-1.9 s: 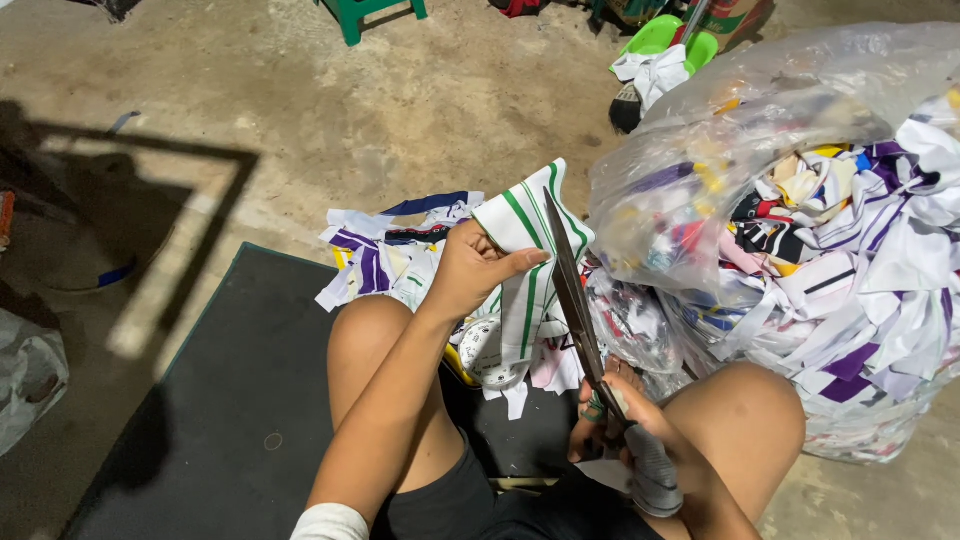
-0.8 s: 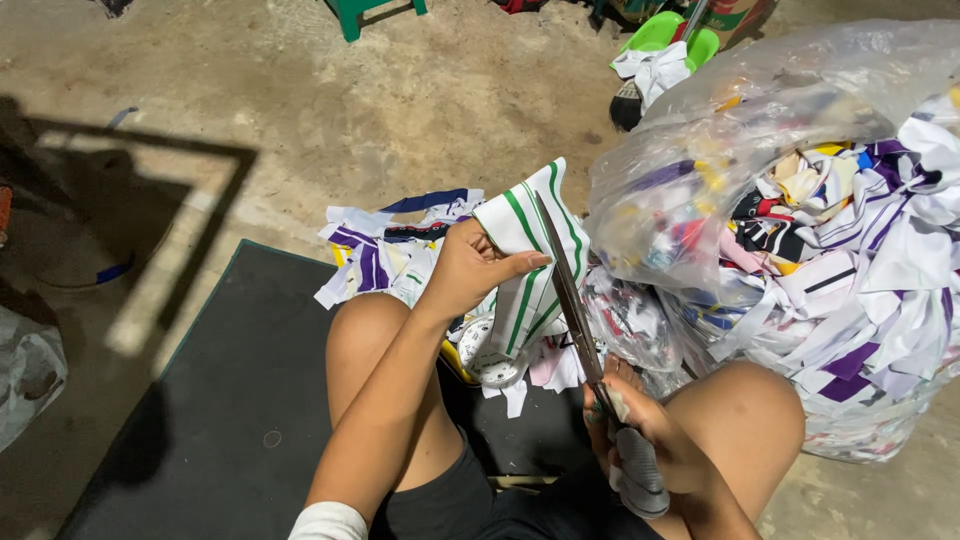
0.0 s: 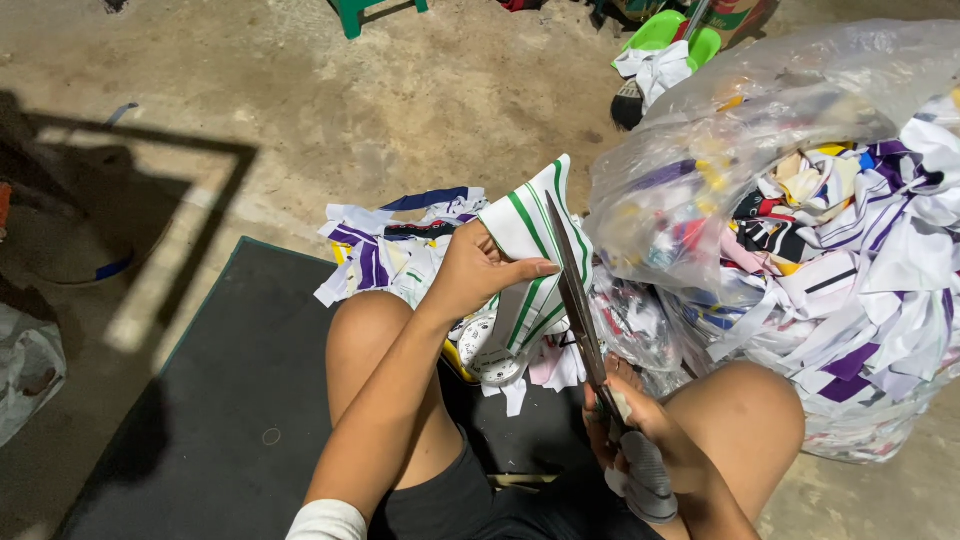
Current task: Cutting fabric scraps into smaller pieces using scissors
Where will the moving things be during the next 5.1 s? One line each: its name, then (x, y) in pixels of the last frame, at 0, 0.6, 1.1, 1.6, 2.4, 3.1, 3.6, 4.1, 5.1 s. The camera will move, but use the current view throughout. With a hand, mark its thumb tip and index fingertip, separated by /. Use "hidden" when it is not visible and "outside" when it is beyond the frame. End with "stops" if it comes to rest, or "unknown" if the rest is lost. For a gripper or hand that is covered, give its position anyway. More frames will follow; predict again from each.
large scissors with cloth-wrapped handles: (594, 363) (594, 362) (594, 365) (590, 364) (579, 365) (637, 359) (607, 347) (576, 279) (571, 236)
white fabric strip with green stripes: (534, 240) (537, 240) (537, 242) (533, 244) (524, 242) (456, 217) (478, 317) (540, 316) (539, 308)
left hand: (553, 272)/(540, 246) (555, 273)/(546, 240) (556, 275)/(551, 235) (552, 278)/(550, 236) (511, 214)/(523, 222) (416, 169)/(420, 180) (487, 287)/(466, 300) (581, 271)/(575, 260) (585, 228)/(572, 209)
right hand: (617, 430)/(588, 414) (610, 433)/(587, 410) (626, 438)/(589, 414) (604, 454)/(588, 413) (603, 439)/(577, 416) (682, 483)/(610, 404) (628, 425)/(600, 375) (602, 364)/(609, 300) (567, 309)/(578, 239)

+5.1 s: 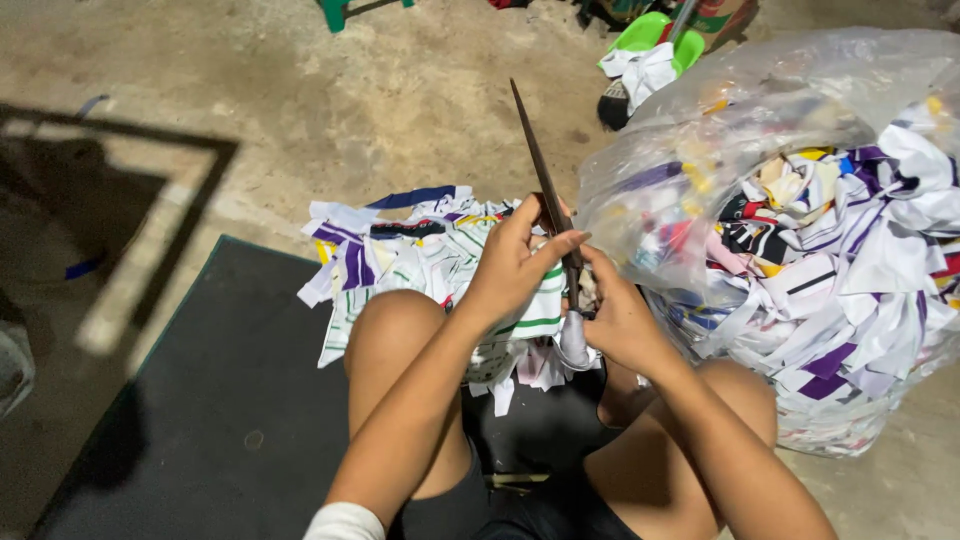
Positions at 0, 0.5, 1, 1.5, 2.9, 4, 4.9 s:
large scissors with cloth-wrapped handles: (564, 240) (751, 232) (759, 231) (719, 247) (583, 361) stops
white fabric strip with green stripes: (533, 312) (495, 320) (453, 330) (502, 228) (467, 247) (476, 222) (507, 224)
left hand: (579, 232)/(566, 212) (516, 315)/(509, 264) (466, 332)/(446, 306) (496, 155)/(458, 177) (482, 214)/(461, 217) (461, 157)/(437, 196) (516, 178)/(504, 204)
right hand: (559, 313)/(571, 242) (709, 267)/(698, 260) (815, 303)/(722, 213) (762, 340)/(667, 268) (591, 428)/(568, 398) (606, 476)/(563, 391) (600, 473)/(559, 392)

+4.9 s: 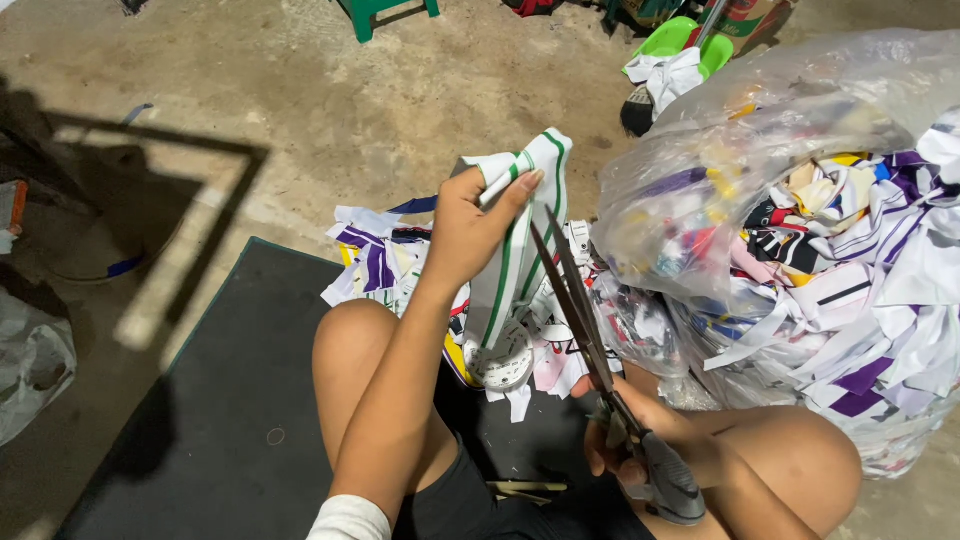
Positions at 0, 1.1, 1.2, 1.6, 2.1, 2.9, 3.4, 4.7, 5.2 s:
large scissors with cloth-wrapped handles: (600, 372) (611, 342) (610, 341) (614, 340) (612, 345) (611, 344) (615, 341) (609, 342) (634, 331)
white fabric strip with green stripes: (522, 225) (573, 206) (573, 207) (585, 214) (585, 217) (585, 222) (584, 224) (555, 233) (480, 213)
left hand: (531, 179)/(519, 205) (585, 220)/(569, 201) (587, 222)/(573, 202) (583, 231)/(576, 215) (591, 237)/(582, 180) (595, 254)/(570, 241) (603, 258)/(588, 169) (537, 189)/(542, 218) (471, 162)/(483, 163)
right hand: (615, 478)/(573, 395) (607, 451)/(583, 375) (604, 448)/(584, 378) (606, 455)/(604, 387) (614, 460)/(603, 392) (603, 470)/(605, 395) (599, 451)/(614, 392) (613, 454)/(606, 389) (625, 372)/(620, 396)

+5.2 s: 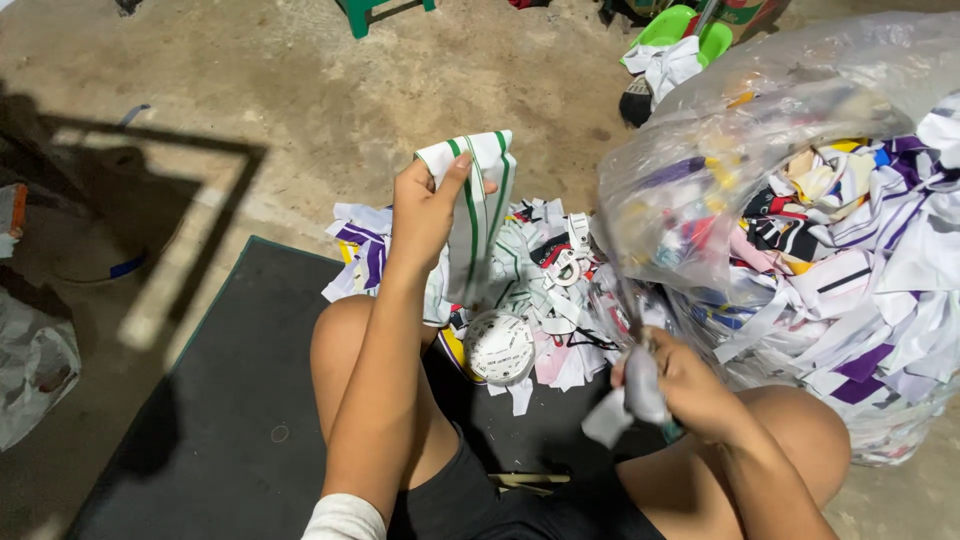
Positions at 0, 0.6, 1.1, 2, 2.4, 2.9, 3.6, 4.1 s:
large scissors with cloth-wrapped handles: (633, 322) (767, 254) (647, 322) (606, 326) (606, 312) stops
white fabric strip with green stripes: (477, 207) (494, 220) (519, 210) (520, 184) (545, 203) (557, 209) stops
left hand: (466, 156)/(478, 157) (488, 168)/(480, 196) (496, 168)/(510, 180) (510, 184)/(521, 165) (530, 191)/(524, 220) (542, 201)/(528, 230) (544, 196)/(516, 239) (539, 196)/(513, 240)
right hand: (625, 364)/(620, 388) (697, 316)/(773, 256) (696, 421)/(628, 339) (619, 414)/(610, 331) (604, 410)/(597, 332) (613, 399)/(598, 341) stops

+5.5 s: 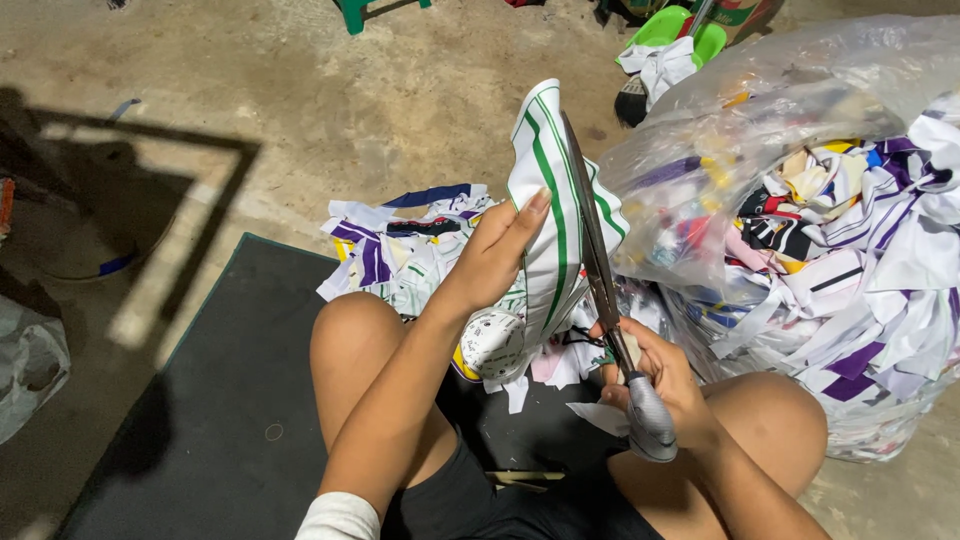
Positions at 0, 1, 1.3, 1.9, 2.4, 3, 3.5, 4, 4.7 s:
large scissors with cloth-wrapped handles: (605, 297) (605, 297) (606, 296) (598, 306) (599, 339) (630, 336) (622, 347) (609, 352) (603, 307)
white fabric strip with green stripes: (561, 207) (566, 210) (567, 209) (540, 212) (501, 208) (453, 172) (479, 202) (521, 205) (564, 230)
left hand: (543, 198)/(517, 239) (552, 206)/(516, 246) (550, 203)/(511, 247) (524, 181)/(521, 218) (454, 155)/(473, 140) (406, 143)/(455, 121) (450, 153)/(476, 144) (488, 177)/(515, 163) (539, 202)/(564, 183)
right hand: (596, 392)/(592, 338) (604, 389)/(592, 341) (602, 392)/(594, 343) (599, 395)/(590, 346) (618, 426)/(577, 363) (657, 432)/(611, 355) (638, 410)/(602, 367) (627, 441)/(592, 366) (606, 406)/(586, 331)

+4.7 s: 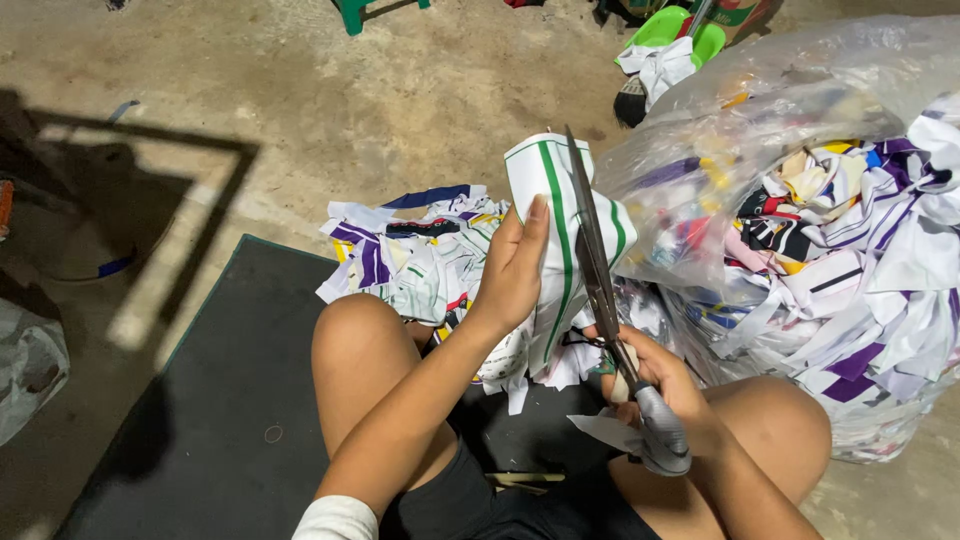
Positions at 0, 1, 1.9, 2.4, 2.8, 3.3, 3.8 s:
large scissors with cloth-wrapped handles: (603, 309) (591, 313) (574, 319) (567, 305) (561, 300) stops
white fabric strip with green stripes: (564, 233) (549, 236) (533, 252) (531, 231) (521, 216) (511, 209) (506, 209)
left hand: (538, 205)/(563, 184) (535, 186)/(500, 238) (508, 187)/(511, 214) (502, 178)/(507, 203) (482, 175)/(489, 204) (469, 179)/(483, 189) (464, 181)/(478, 191)
right hand: (607, 408)/(586, 334) (586, 381)/(570, 332) (572, 389)/(558, 341) (567, 370)/(549, 333) (562, 379)/(544, 327) (579, 354)/(548, 335) (567, 382)/(545, 335)

